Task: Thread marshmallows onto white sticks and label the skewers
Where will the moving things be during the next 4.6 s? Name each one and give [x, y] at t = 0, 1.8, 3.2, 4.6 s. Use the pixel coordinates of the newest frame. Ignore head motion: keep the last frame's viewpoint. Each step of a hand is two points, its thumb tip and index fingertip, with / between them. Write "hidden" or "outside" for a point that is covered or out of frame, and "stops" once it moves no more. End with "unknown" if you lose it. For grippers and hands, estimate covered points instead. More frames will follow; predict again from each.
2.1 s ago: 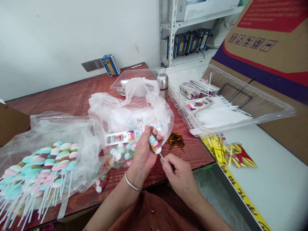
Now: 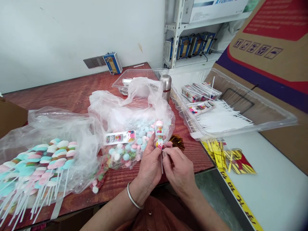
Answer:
wrapped marshmallow skewer: [159, 136] [156, 139] [120, 158] [155, 138]
left hand: [165, 144]/[156, 132] [164, 150]/[170, 148] [115, 170]/[121, 169] [153, 151]/[154, 149]
right hand: [165, 155]/[161, 154] [169, 153]/[168, 157] [165, 165]/[165, 170] [156, 151]/[156, 157]

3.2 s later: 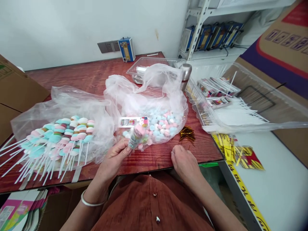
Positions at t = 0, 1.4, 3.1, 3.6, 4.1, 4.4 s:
wrapped marshmallow skewer: [137, 138] [171, 125] [177, 142] [82, 195] hidden hidden
left hand: [132, 147]/[137, 148] [169, 135]/[168, 134] [168, 150]/[177, 149] [90, 200]/[95, 194] [105, 201]/[103, 206] [145, 151]/[150, 149]
right hand: [174, 152]/[174, 156] [171, 136]/[170, 141] unknown

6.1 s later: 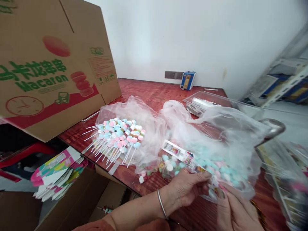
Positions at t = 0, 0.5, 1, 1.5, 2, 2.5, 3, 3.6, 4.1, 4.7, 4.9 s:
marshmallow skewer with white tip: hidden hidden [196, 149] outside outside outside [230, 223] [223, 209] [221, 205] [221, 199] [219, 195]
printed clear candy wrapper: [207, 178] [192, 174] [203, 178] [213, 182] [216, 183] [214, 181] [212, 181] [214, 182] [213, 181] [217, 182] [216, 180]
left hand: [211, 174]/[208, 174] [203, 168]/[200, 175] unknown
right hand: [221, 197]/[214, 185] [130, 150]/[133, 156] [208, 184]/[199, 174] outside outside outside outside outside outside [232, 230]/outside [233, 228]/outside

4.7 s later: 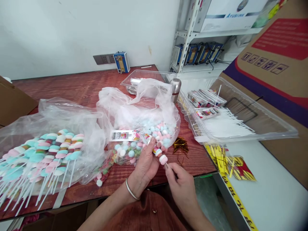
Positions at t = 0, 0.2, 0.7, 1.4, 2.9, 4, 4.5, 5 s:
marshmallow skewer with white tip: [157, 151] [155, 149] [157, 147] [157, 145] [155, 143] [156, 139] [149, 150] [148, 151]
printed clear candy wrapper: [151, 142] [149, 141] [153, 138] [154, 139] [154, 142] [155, 138] [148, 148] [149, 151]
left hand: [156, 137]/[156, 141] [153, 135]/[155, 140] [156, 133]/[158, 138] [159, 134]/[160, 139] [162, 136]/[163, 138] [167, 149]/[173, 150] [162, 165]/[165, 168] [139, 155]/[143, 158]
right hand: [165, 166]/[165, 174] [165, 164]/[161, 172] [166, 163]/[165, 170] [169, 166]/[165, 158] [166, 159]/[163, 167] [166, 156]/[165, 161] [163, 167]/[162, 178] [183, 167]/[184, 165]

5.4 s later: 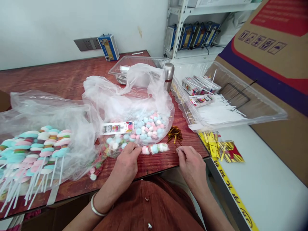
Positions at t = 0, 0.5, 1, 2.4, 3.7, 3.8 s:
marshmallow skewer with white tip: [155, 149] [165, 142] [164, 136] [156, 140] hidden hidden
printed clear candy wrapper: [156, 149] [166, 141] [165, 135] [156, 139] hidden hidden
gold twist tie: hidden [155, 148] [154, 146] [156, 156] hidden hidden
left hand: [136, 153]/[145, 154] [148, 149]/[154, 142] [153, 145]/[155, 145] [154, 149]/[163, 143] unknown
right hand: [179, 150]/[178, 153] [156, 152]/[159, 161] [156, 148]/[159, 156] [160, 155]/[162, 163] [129, 125]/[129, 126] [129, 124]/[127, 125]

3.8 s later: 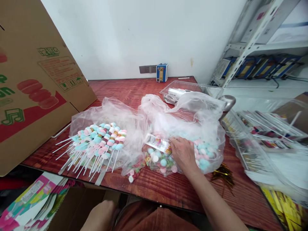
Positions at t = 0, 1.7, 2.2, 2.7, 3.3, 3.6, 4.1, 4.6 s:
marshmallow skewer with pink tip: [121, 139] [121, 139] [121, 139] [146, 139] [207, 171] [209, 176] [213, 181] [202, 177]
printed clear candy wrapper: [158, 142] [177, 154] [171, 153] [167, 152] [178, 151] [180, 152] [184, 155] [185, 156]
left hand: [121, 213]/[118, 222] [178, 146]/[175, 150] unknown
right hand: [172, 142]/[169, 142] [190, 164]/[186, 159] [118, 163]/[120, 170] [167, 160]/[162, 156] [248, 215]/[237, 199] [250, 222]/[239, 207] [253, 229]/[245, 216] [230, 213]/[216, 217]

